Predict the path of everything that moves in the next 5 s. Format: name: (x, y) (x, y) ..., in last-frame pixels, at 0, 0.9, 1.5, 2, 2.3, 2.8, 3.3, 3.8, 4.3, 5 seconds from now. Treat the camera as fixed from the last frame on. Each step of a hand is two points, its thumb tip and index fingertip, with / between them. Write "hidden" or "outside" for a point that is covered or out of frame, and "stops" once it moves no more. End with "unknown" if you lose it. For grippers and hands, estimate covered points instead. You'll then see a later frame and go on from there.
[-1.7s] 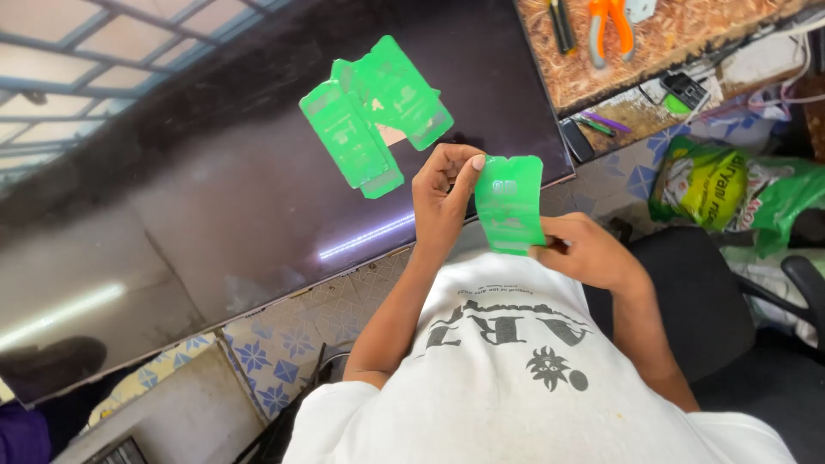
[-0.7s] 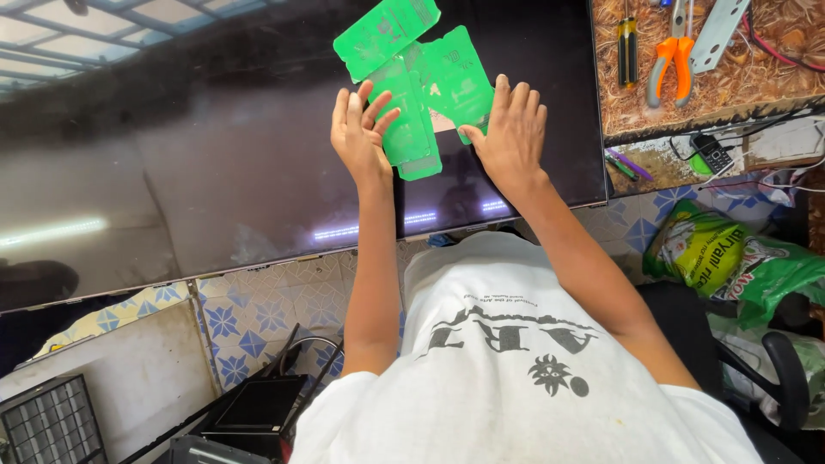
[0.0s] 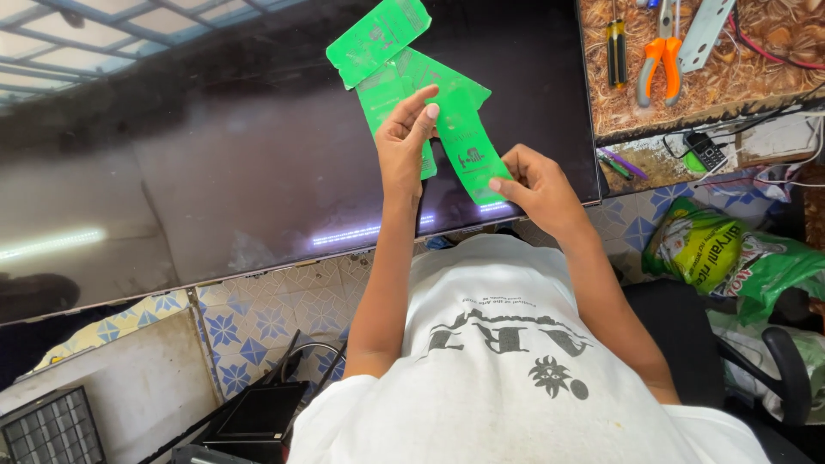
green plastic card: (469, 147) (498, 174) (510, 165) (533, 158) (538, 185) (559, 153) (557, 148) (557, 149) (561, 152) (558, 146)
left hand: (433, 106)/(427, 86) (442, 136)/(449, 137) (447, 149)/(451, 133) (458, 156)/(461, 143) (463, 169)/(470, 160) (359, 189)/(312, 180) (362, 192)/(313, 186) (363, 192)/(314, 187) (349, 199)/(308, 193) (314, 276)/(333, 259)
right hand: (490, 186)/(501, 182) (540, 194)/(546, 194) (561, 178)/(572, 173) (564, 163)/(537, 182) (506, 177)/(505, 194) (515, 151)/(516, 177) (514, 148)/(514, 169) (516, 153)/(515, 168) (519, 152)/(520, 171) (516, 149)/(520, 138)

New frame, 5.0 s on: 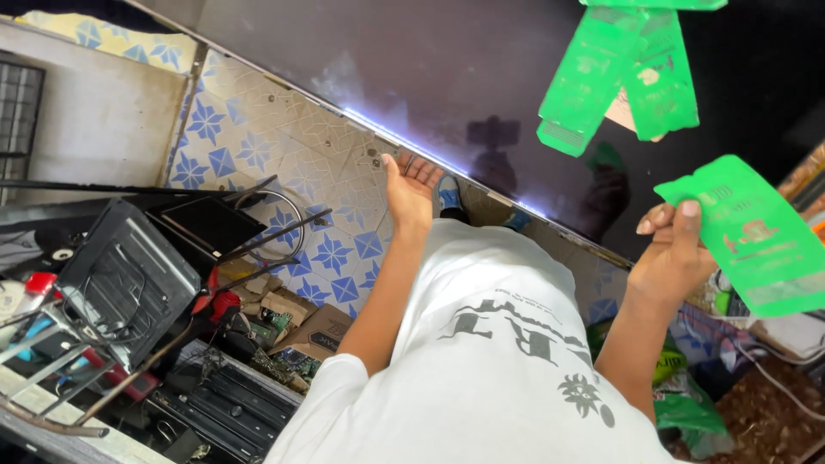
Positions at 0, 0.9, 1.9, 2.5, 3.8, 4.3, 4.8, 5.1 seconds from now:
green plastic card: (754, 237) (770, 351) (732, 338) (739, 338) (737, 321) (746, 316) (736, 316) (740, 332)
left hand: (381, 157)/(409, 155) (482, 194)/(493, 189) (511, 215)/(526, 222) (516, 209)/(531, 220) (656, 304)/(670, 284) (652, 306)/(669, 283) (657, 284)/(659, 280) (662, 283)/(668, 288)
right hand: (691, 203)/(699, 195) (730, 298)/(721, 304) (700, 293)/(692, 296) (694, 287)/(680, 294) (697, 282)/(670, 301) (716, 277)/(688, 302) (686, 279)/(669, 296) (699, 283)/(676, 298)

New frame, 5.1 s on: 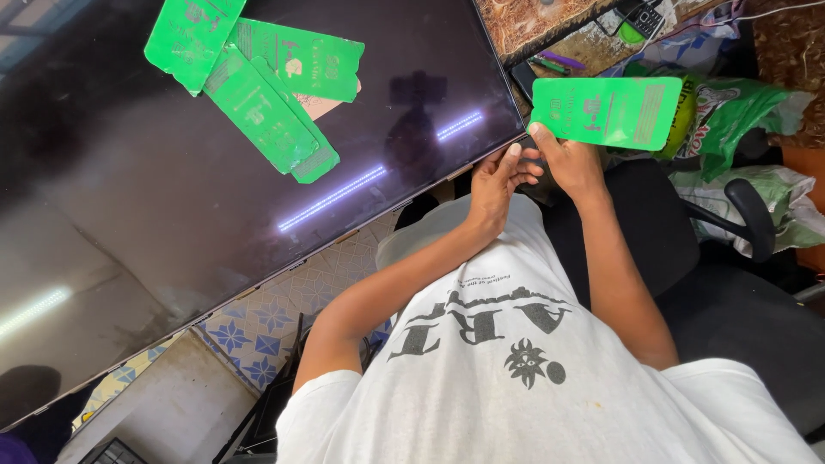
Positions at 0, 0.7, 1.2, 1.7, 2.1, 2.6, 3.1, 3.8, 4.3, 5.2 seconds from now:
green plastic card: (606, 112) (598, 115) (590, 81) (598, 98) (597, 91) (591, 87) (592, 86) (595, 79) (598, 93) (597, 97)
right hand: (536, 117)/(541, 141) (536, 126)/(537, 119) (548, 119)/(563, 145) (542, 123)/(545, 136) (539, 114)/(534, 129) (543, 113)/(549, 137) (537, 113)/(538, 99) (534, 107)/(536, 92) (535, 119)/(536, 103) (551, 112)/(546, 138)

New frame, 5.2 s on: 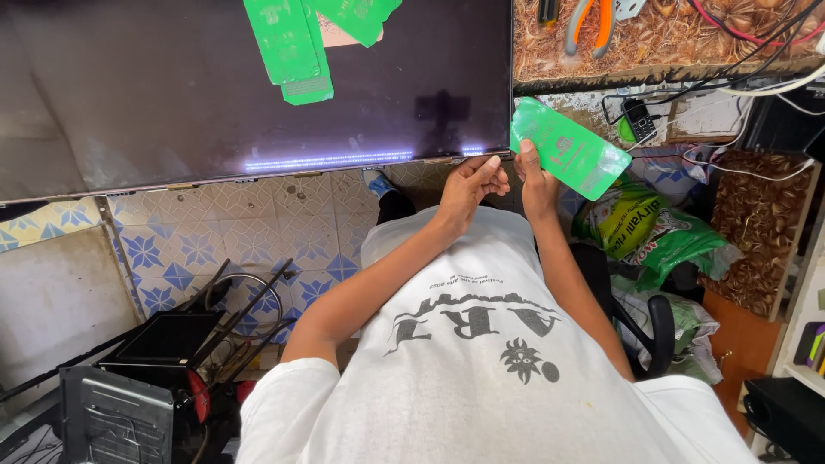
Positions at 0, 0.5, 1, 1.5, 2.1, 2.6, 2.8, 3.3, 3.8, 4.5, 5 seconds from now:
green plastic card: (569, 147) (574, 137) (578, 140) (575, 142) (566, 151) (570, 157) (578, 169) (577, 175) (601, 184) (546, 149) (571, 154)
left hand: (495, 161)/(504, 160) (495, 160)/(504, 164) (495, 160)/(503, 163) (495, 160)/(503, 163) (495, 160)/(503, 164) (495, 161)/(504, 164) (495, 161)/(503, 163) (490, 173)/(509, 169) (525, 193)/(527, 187) (503, 189)/(504, 185) (484, 177)/(494, 169)
right hand: (528, 143)/(515, 166) (531, 132)/(517, 167) (524, 131)/(519, 169) (517, 138)/(514, 172) (516, 137)/(514, 174) (519, 146)/(516, 177) (528, 146)/(525, 170) (518, 210)/(541, 228) (530, 216)/(539, 220) (515, 182)/(515, 200) (514, 162)/(506, 194)

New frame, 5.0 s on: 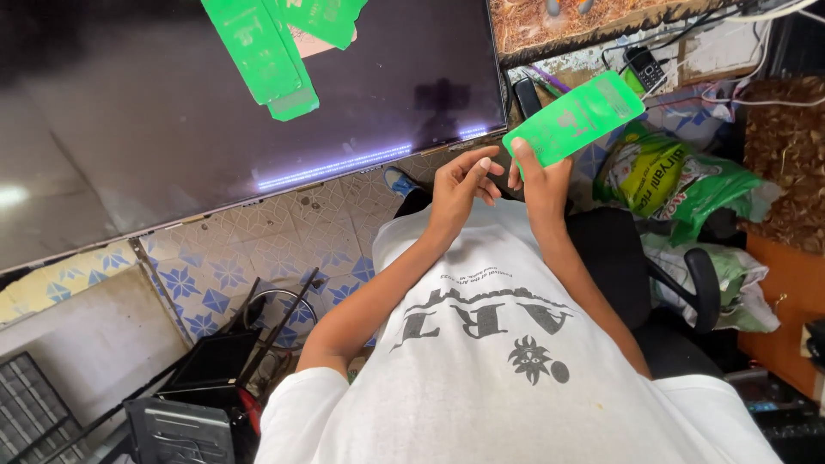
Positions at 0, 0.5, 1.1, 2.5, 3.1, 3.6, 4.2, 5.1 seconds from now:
green plastic card: (574, 120) (570, 117) (562, 88) (549, 133) (539, 140) (533, 140) (547, 136) (551, 119)
left hand: (487, 160)/(496, 148) (488, 163)/(493, 145) (490, 163)/(493, 141) (476, 166)/(481, 137) (470, 171)/(473, 138) (469, 169)/(472, 137) (474, 170)/(477, 138) (484, 161)/(493, 136)
right hand: (515, 138)/(512, 172) (511, 133)/(505, 168) (511, 135)/(503, 169) (494, 142)/(497, 147) (490, 140)/(481, 155) (481, 142)/(474, 155) (498, 138)/(490, 151) (487, 133)/(494, 139)

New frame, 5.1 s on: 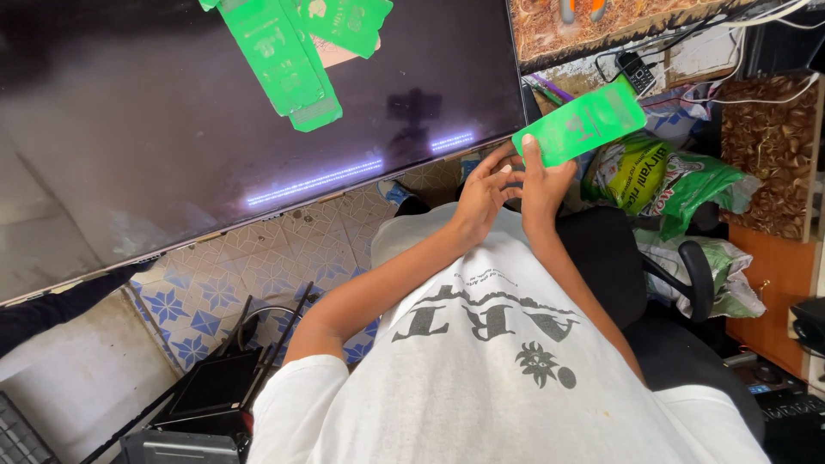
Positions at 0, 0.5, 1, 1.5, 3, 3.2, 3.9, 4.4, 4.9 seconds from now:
green plastic card: (580, 124) (605, 119) (600, 105) (597, 90) (580, 78) (580, 75) stops
left hand: (509, 167)/(515, 143) (510, 165)/(513, 140) (510, 164)/(514, 140) (511, 164)/(514, 139) (506, 161)/(515, 141) (506, 160)/(516, 141) (506, 160)/(516, 141) (516, 153)/(519, 135) (521, 148)/(522, 136)
right hand: (517, 140)/(522, 145) (548, 128)/(549, 142) (545, 123)/(545, 145) (533, 122)/(535, 144) (536, 117)/(541, 150) (535, 114)/(539, 148) (540, 111)/(544, 129) stops

